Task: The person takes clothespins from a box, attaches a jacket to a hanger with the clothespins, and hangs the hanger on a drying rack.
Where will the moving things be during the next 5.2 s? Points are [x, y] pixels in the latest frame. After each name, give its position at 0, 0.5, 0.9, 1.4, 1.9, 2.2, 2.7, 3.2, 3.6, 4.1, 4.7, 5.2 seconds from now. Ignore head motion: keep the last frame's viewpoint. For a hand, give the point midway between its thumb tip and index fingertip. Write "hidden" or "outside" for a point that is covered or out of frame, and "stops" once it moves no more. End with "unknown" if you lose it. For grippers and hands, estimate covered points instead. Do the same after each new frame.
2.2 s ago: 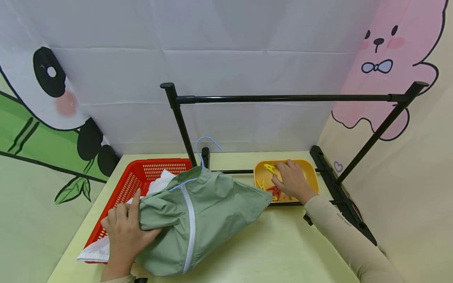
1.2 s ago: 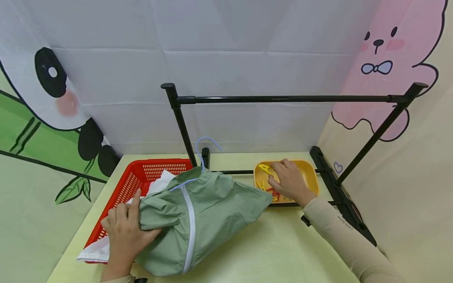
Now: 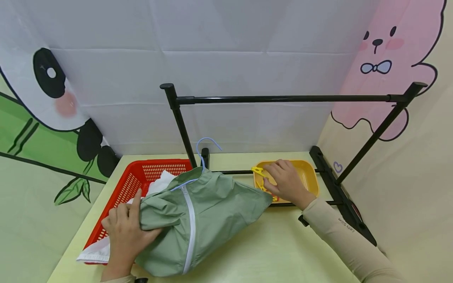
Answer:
yellow clothespin: [261, 173] [255, 175] [250, 176] [244, 177] [236, 180] [231, 182] [224, 188] [214, 192] [209, 193] [201, 194] [193, 195] [185, 196]
right hand: [257, 172] [253, 175] [248, 177] [242, 178] [236, 180] [231, 183] [225, 187] [216, 190] [211, 193] [204, 193] [196, 194] [188, 195]

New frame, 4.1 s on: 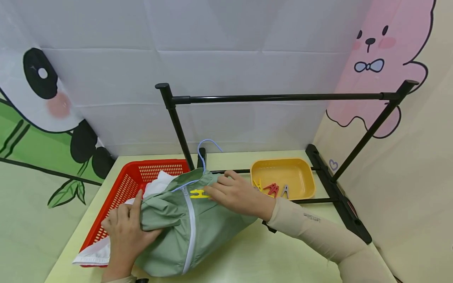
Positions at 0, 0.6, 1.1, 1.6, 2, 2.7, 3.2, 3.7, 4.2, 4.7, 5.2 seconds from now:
yellow clothespin: [199, 194] [191, 195] [183, 196] stops
right hand: [202, 193] [193, 194] [185, 195] [184, 193] [184, 191] [184, 190] [182, 193] [180, 193] [178, 194] stops

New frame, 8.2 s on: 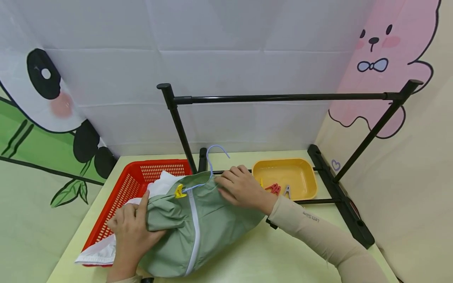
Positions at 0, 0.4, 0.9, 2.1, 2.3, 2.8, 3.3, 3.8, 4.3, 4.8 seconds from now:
right hand: [211, 184] [215, 184] [221, 181] [238, 173] [242, 173] [247, 173] [254, 172] [259, 173] [263, 175] [269, 177]

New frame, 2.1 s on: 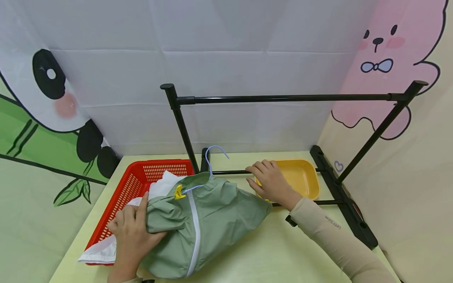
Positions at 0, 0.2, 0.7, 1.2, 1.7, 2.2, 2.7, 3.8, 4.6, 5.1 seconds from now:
right hand: [240, 174] [244, 174] [249, 173] [256, 173] [261, 174] [265, 175] [271, 177] [280, 181] [284, 184] [283, 187]

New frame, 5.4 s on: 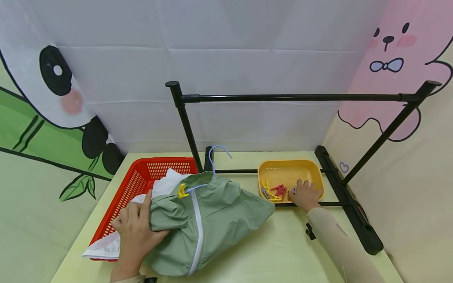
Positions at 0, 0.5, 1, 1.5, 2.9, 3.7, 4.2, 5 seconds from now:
gray clothespin: [293, 192] [294, 191] [293, 190] [293, 189] [294, 187] [293, 183] [293, 182] [292, 180]

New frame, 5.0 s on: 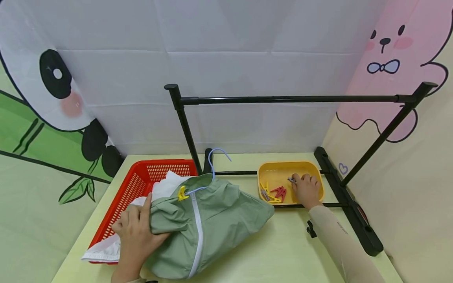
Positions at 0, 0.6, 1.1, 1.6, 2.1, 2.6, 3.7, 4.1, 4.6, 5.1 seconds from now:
gray clothespin: [292, 181] [290, 179] [290, 178] [287, 176] [284, 175] [282, 174] [275, 176] [272, 178] [268, 181] [263, 184]
right hand: [285, 180] [284, 178] [283, 178] [281, 176] [278, 176] [276, 176] [269, 178] [266, 180] [263, 181] [259, 184]

